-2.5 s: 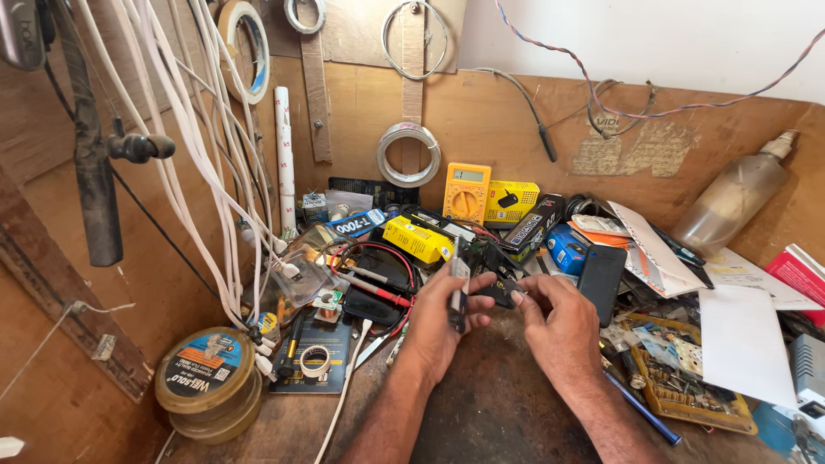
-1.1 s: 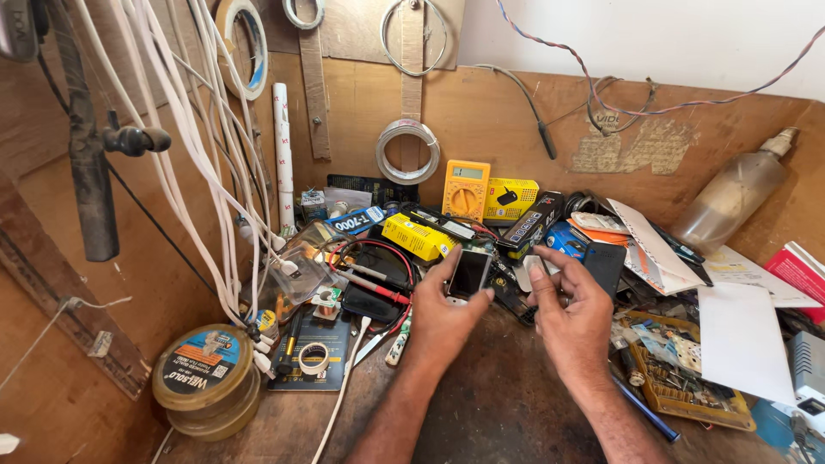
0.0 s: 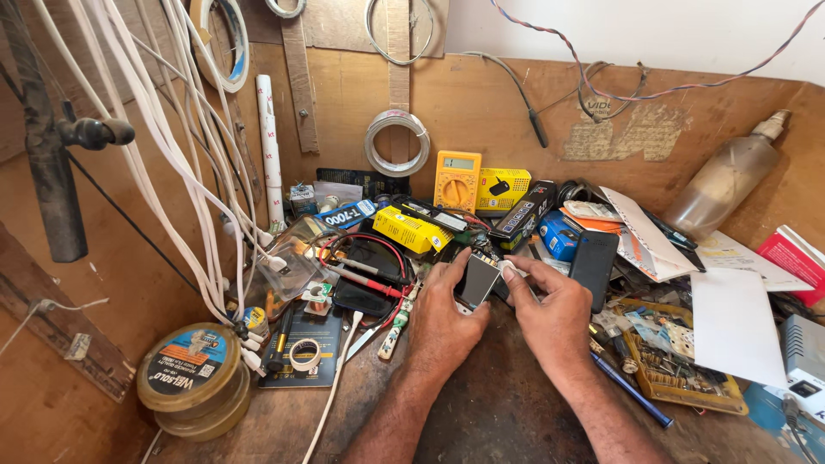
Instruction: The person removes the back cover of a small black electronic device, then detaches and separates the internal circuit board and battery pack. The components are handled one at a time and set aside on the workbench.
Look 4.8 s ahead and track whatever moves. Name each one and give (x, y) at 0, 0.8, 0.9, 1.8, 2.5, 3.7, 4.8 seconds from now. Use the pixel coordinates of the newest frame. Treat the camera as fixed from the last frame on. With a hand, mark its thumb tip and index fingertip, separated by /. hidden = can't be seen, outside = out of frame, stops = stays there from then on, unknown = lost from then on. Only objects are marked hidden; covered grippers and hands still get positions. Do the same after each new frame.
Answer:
phone circuit board with small screen: (477, 282) (474, 281) (475, 281) (499, 275) (498, 272) (443, 269) (466, 290)
small metal blade tool with blue label: hidden (509, 264) (515, 264) (557, 261) (559, 262) (503, 294) (510, 308)
left hand: (485, 306)/(465, 249) (494, 305)/(469, 253) (496, 304)/(465, 261) (509, 301)/(482, 266) (503, 298)/(483, 261) (423, 256)/(436, 241) (452, 269)/(467, 264)
right hand: (506, 268)/(510, 254) (509, 268)/(511, 257) (512, 268)/(513, 263) (537, 259)/(534, 268) (538, 258)/(535, 267) (483, 291)/(486, 301) (477, 307)/(476, 289)

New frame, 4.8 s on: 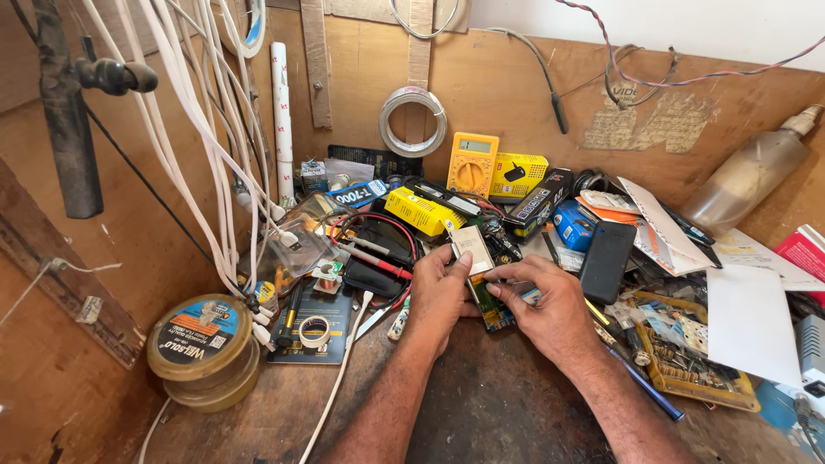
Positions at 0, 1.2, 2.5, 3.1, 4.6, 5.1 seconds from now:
phone circuit board with small screen: (481, 276) (483, 278) (482, 279) (483, 280) (486, 268) (492, 301)
small metal blade tool with blue label: (526, 295) (507, 297) (530, 296) (530, 297) (556, 286) (551, 293)
left hand: (468, 254)/(482, 250) (476, 261)/(487, 259) (469, 256)/(482, 252) (468, 256)/(481, 254) (475, 244)/(484, 261) (495, 289)/(496, 281)
right hand: (492, 293)/(492, 275) (482, 300)/(483, 283) (500, 294)/(492, 281) (500, 295)/(488, 280) (515, 301)/(518, 248) (520, 312)/(505, 260)

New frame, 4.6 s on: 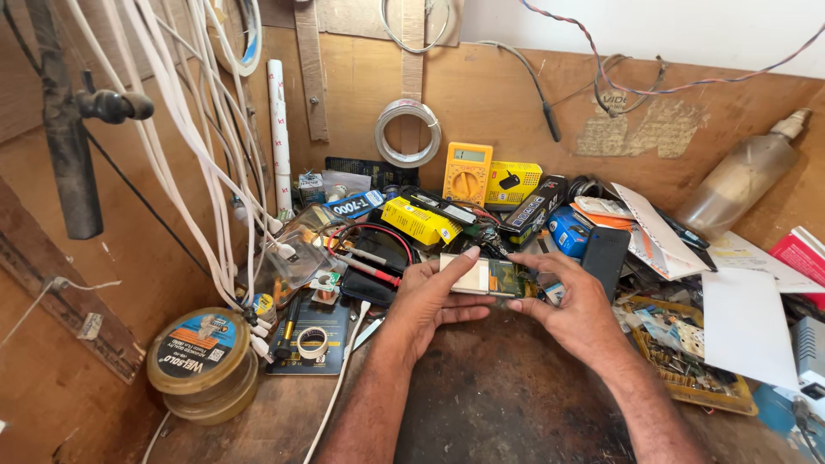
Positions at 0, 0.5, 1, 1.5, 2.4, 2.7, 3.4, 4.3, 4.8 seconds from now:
phone circuit board with small screen: (482, 276) (488, 308) (484, 296) (485, 301) (485, 298) (483, 301) (487, 300) stops
small metal blade tool with blue label: (552, 293) (547, 300) (555, 281) (525, 301) (536, 293) (523, 298) (528, 290) (547, 287) (548, 287)
left hand: (470, 252)/(480, 269) (491, 297)/(493, 288) (482, 287)/(489, 276) (486, 292)/(493, 277) stops
right hand: (511, 308)/(513, 256) (517, 319)/(500, 267) (515, 286)/(520, 273) (499, 301)/(509, 293) (504, 291)/(512, 285) (493, 299)/(504, 291) (502, 283)/(514, 284) (504, 291)/(519, 284) (503, 291)/(517, 286)

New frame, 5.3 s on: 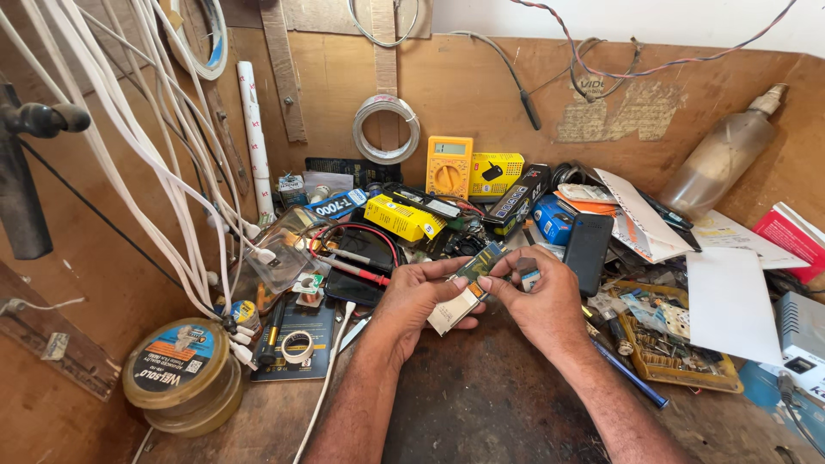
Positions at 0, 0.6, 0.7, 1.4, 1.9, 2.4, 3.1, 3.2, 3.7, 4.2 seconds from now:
phone circuit board with small screen: (465, 287) (465, 287) (466, 287) (463, 279) (461, 276) (457, 271) (450, 270) stops
small metal blade tool with blue label: (528, 277) (535, 278) (535, 279) (525, 284) (518, 284) (516, 285) (494, 301) (496, 303) (514, 291) (499, 303)
left hand: (465, 280)/(473, 264) (464, 279)/(473, 262) (463, 280)/(472, 261) (457, 273)/(466, 257) (452, 272)/(458, 252) (446, 266)/(452, 247) (439, 266)/(447, 246) (437, 263)/(445, 244) stops
right hand: (484, 282)/(498, 277) (493, 274)/(503, 272) (492, 272)/(502, 269) (487, 280)/(485, 270) (486, 279)/(483, 271) (488, 273)/(476, 246) (487, 298)/(461, 262) (491, 305)/(460, 264) (485, 273)/(475, 239) (494, 308)/(461, 256)

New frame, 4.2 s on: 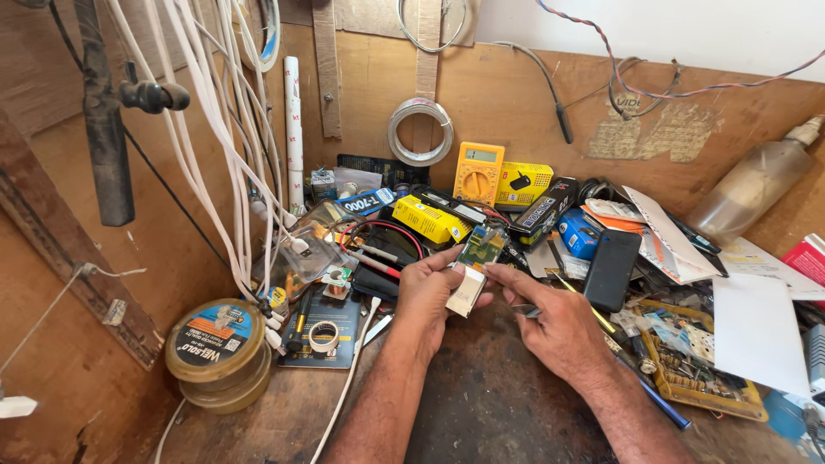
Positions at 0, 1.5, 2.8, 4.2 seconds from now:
phone circuit board with small screen: (474, 269) (499, 272) (514, 303) (509, 288)
small metal blade tool with blue label: (527, 311) (569, 291) (575, 284) (595, 268)
left hand: (463, 266)/(470, 246) (473, 262)/(491, 250) (506, 289)/(519, 279) (497, 278)/(509, 268)
right hand: (521, 315)/(492, 261) (536, 262)/(540, 255) (544, 281)/(544, 265) (545, 282)/(540, 250)

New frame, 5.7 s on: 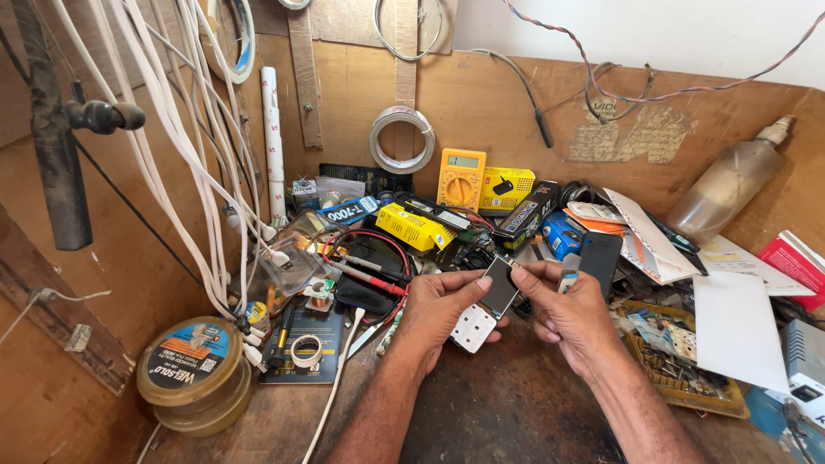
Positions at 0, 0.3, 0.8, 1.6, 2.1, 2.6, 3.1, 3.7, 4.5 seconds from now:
small metal blade tool with blue label: (569, 273) (571, 274) (572, 273) (540, 293) (519, 305) (512, 308) (511, 308) (508, 309) (538, 289)
left hand: (486, 281)/(494, 278) (490, 283)/(499, 280) (493, 289)/(495, 278) (463, 282)/(474, 268) (448, 259)/(470, 266) (453, 268)/(469, 272) (454, 269)/(468, 273) (468, 277)/(474, 270) (460, 271)/(464, 260)
right hand: (520, 274)/(516, 276) (519, 277)/(517, 276) (520, 276)/(517, 273) (469, 314)/(501, 265) (479, 317)/(491, 274) (472, 304)/(491, 274) (469, 300)/(494, 279) (471, 304)/(493, 280) (493, 298)/(504, 292)

